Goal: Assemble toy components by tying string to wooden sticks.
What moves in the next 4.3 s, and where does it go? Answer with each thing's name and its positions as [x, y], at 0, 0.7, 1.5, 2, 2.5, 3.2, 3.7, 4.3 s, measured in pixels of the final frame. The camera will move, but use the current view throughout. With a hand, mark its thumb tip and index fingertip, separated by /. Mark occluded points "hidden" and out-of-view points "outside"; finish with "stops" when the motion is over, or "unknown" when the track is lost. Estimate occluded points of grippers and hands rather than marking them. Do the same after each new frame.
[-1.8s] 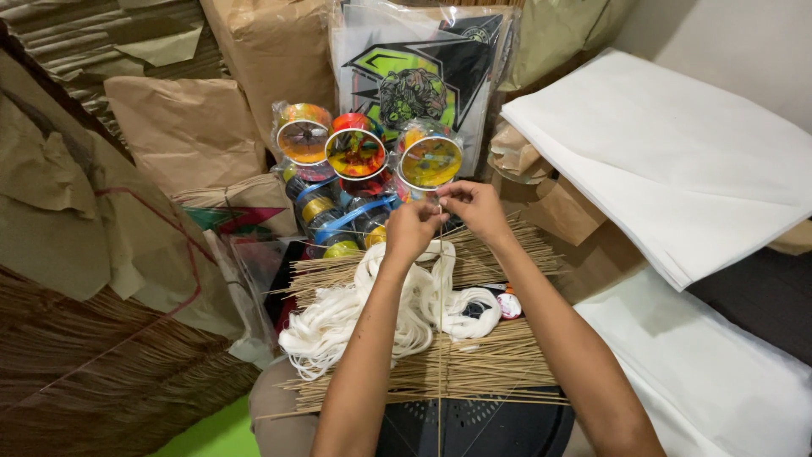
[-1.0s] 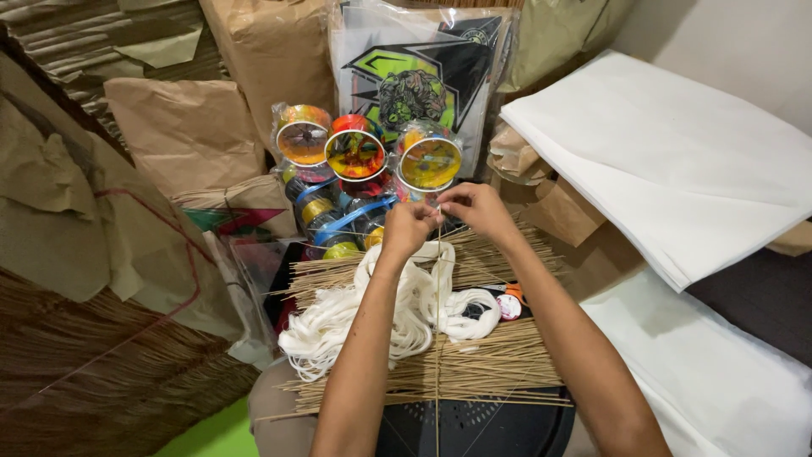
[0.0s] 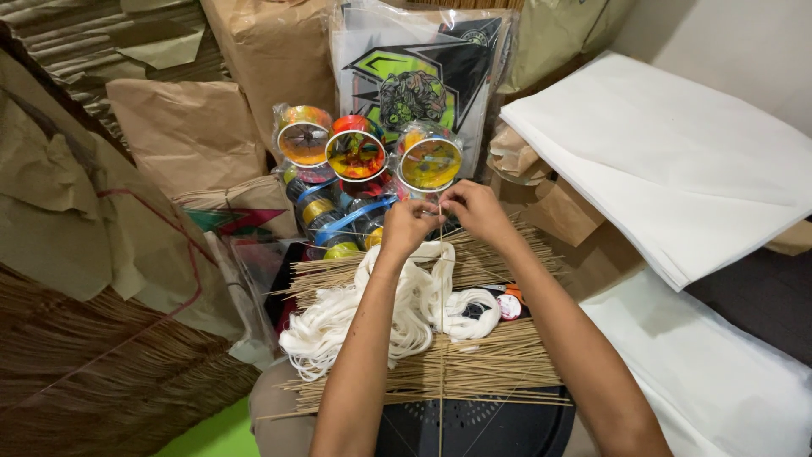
right hand: [440, 204]/[440, 202] [440, 200]/[440, 197] [441, 205]/[442, 204] [441, 206]/[438, 208] [437, 208]/[435, 209] [425, 206]/[423, 206] [427, 203]/[420, 197] [442, 220]/[438, 211]

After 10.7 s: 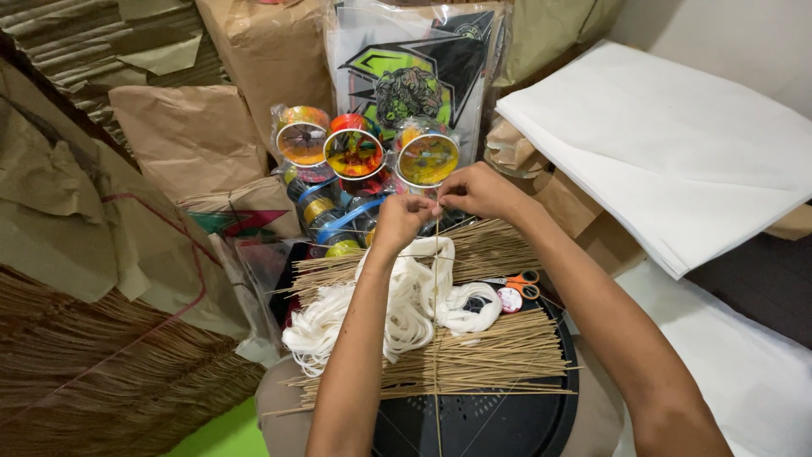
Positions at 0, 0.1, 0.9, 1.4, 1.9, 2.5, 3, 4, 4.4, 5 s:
left hand: [442, 212]/[440, 207] [443, 212]/[440, 205] [433, 200]/[438, 197] [433, 194]/[438, 194] [433, 193]/[436, 192] [443, 212]/[434, 190] [442, 213]/[437, 191] [435, 224]/[431, 217] stops

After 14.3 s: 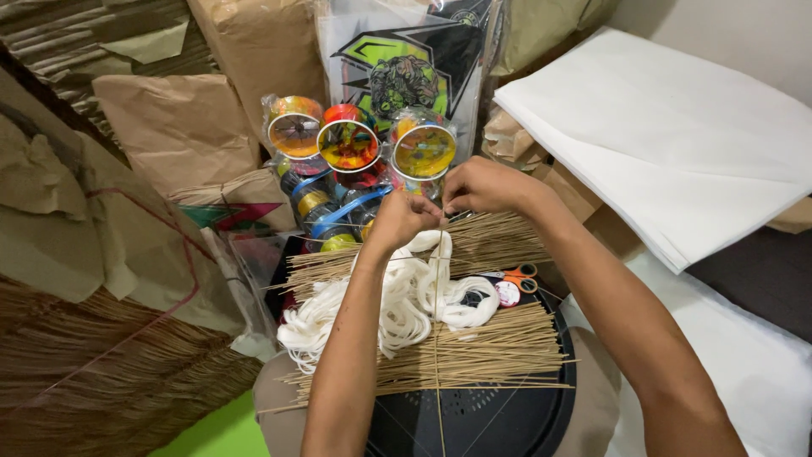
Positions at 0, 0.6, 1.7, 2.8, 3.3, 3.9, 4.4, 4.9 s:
crossed wooden stick kite frame with string: [435, 324] [434, 324] [434, 326] [432, 329] [429, 328] [416, 331] stops
left hand: [442, 224]/[444, 217] [441, 224]/[441, 217] [444, 225]/[444, 218] [438, 225]/[437, 216] [423, 222]/[422, 212] [396, 219]/[392, 209] [385, 218]/[380, 209] [399, 223]/[394, 213]
right hand: [443, 213]/[446, 210] [444, 214]/[448, 212] [440, 205]/[441, 206] [443, 213]/[442, 212] [477, 231]/[474, 229] [516, 248]/[512, 245] [538, 265]/[536, 264] [533, 256]/[532, 256]

